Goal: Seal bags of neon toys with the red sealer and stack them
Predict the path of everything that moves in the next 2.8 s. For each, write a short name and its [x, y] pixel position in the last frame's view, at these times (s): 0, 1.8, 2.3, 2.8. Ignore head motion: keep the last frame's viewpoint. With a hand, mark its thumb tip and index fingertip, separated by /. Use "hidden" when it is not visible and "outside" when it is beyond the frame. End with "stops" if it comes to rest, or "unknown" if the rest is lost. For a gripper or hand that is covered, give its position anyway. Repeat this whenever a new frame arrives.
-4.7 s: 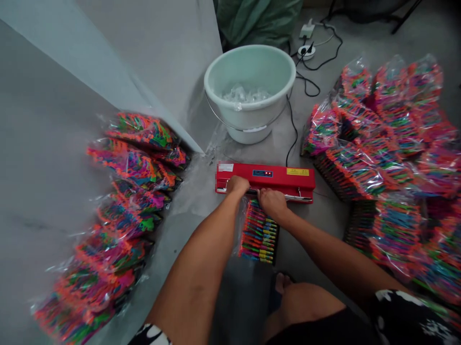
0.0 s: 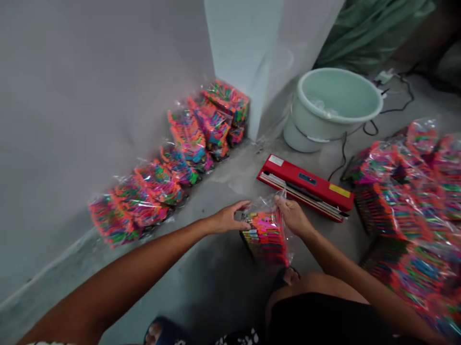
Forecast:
clear bag of neon toys: [266, 235] [282, 223] [284, 222] [286, 220]
left hand: [249, 227]/[252, 205] [284, 178]/[281, 180] [288, 185]/[284, 188] [283, 184]/[281, 184]
right hand: [275, 197]/[275, 213] [322, 201]/[324, 203] [323, 202]/[324, 207] [331, 195]/[327, 199]

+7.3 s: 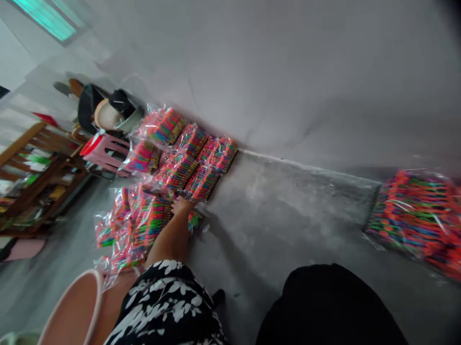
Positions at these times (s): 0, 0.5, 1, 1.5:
clear bag of neon toys: [192, 219] [190, 213] [241, 198] hidden
left hand: [198, 201]/[183, 196] [198, 199]/[197, 200] [225, 177]/[222, 181] unknown

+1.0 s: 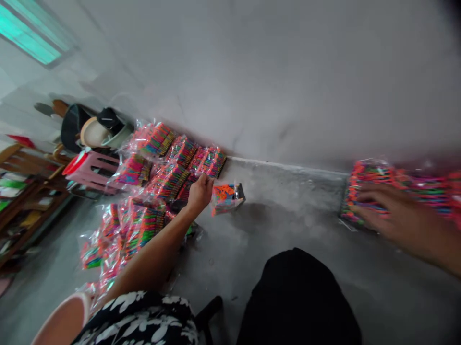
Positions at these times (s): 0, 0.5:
clear bag of neon toys: [228, 196] outside
left hand: [213, 180]/[211, 184] outside

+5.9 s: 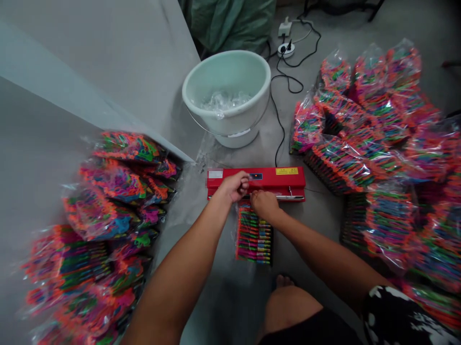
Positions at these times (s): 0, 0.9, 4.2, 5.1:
clear bag of neon toys: [254, 236] hidden hidden [84, 246]
left hand: [249, 176]/[249, 179] [218, 159]/[221, 144] unknown

